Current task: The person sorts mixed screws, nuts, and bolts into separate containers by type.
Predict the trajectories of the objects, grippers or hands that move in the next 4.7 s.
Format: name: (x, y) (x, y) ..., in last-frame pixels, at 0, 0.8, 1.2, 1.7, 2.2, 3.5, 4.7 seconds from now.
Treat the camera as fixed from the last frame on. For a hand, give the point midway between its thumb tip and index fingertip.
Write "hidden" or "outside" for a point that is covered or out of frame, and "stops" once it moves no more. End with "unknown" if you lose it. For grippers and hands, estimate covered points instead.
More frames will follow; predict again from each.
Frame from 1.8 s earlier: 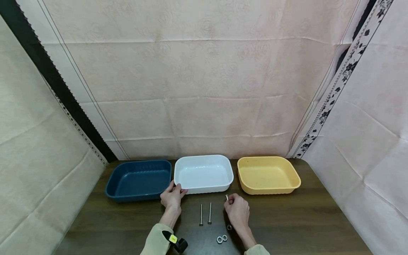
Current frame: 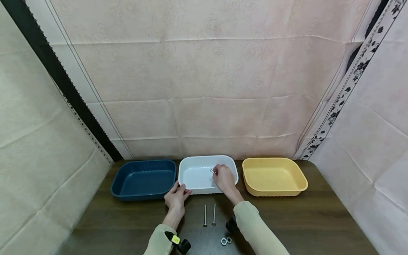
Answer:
silver bolt: (214, 172) (207, 188) stops
silver bolt: (214, 214) (214, 214) (214, 214) (214, 214) (214, 214) (215, 211) (216, 176)
right hand: (213, 173) (224, 180) (223, 194) (220, 204) (213, 216) (215, 218) (217, 181)

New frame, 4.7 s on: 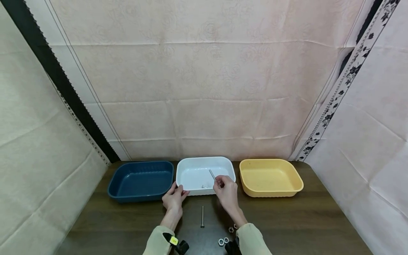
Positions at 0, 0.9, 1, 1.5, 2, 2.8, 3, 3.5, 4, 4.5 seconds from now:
silver bolt: (214, 177) (210, 174) (210, 174) (206, 184) stops
right hand: (214, 182) (212, 178) (211, 178) (212, 183) (205, 204) (202, 214) (201, 214) (199, 215) (200, 215) (203, 213)

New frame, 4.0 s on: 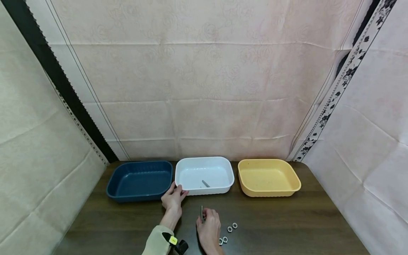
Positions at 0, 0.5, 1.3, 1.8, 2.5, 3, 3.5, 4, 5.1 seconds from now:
silver bolt: (202, 215) (202, 213) (204, 210) (206, 202) (209, 182) (206, 175) (205, 174) (202, 175) (215, 183)
right hand: (199, 215) (202, 213) (203, 210) (205, 201) (208, 181) (205, 175) (204, 175) (202, 176) (226, 175)

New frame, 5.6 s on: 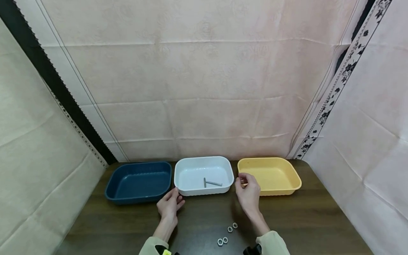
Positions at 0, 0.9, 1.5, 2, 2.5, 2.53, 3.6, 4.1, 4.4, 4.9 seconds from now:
left hand: (175, 188) (195, 219) (206, 232) (213, 235) (218, 237) (218, 237) (220, 241) stops
right hand: (237, 177) (291, 184) (305, 185) (302, 185) stops

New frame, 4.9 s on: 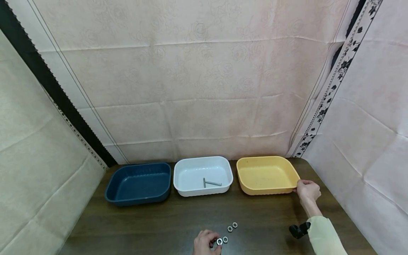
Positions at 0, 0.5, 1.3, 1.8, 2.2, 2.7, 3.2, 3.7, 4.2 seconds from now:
silver hex nut: (219, 242) (216, 230) (224, 200) (235, 189) (245, 182) (249, 181) (248, 180) hidden hidden
left hand: (219, 242) (216, 231) (224, 202) (234, 190) (245, 183) (249, 181) (248, 181) (248, 176) (241, 177)

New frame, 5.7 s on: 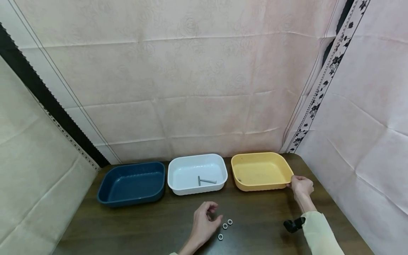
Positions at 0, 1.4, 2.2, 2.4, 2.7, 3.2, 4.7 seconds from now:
silver hex nut: (221, 237) (221, 237) (221, 237) (221, 237) (221, 237) (220, 238) (237, 183)
left hand: (219, 212) (219, 230) (221, 234) (222, 235) (223, 237) (223, 236) (239, 183)

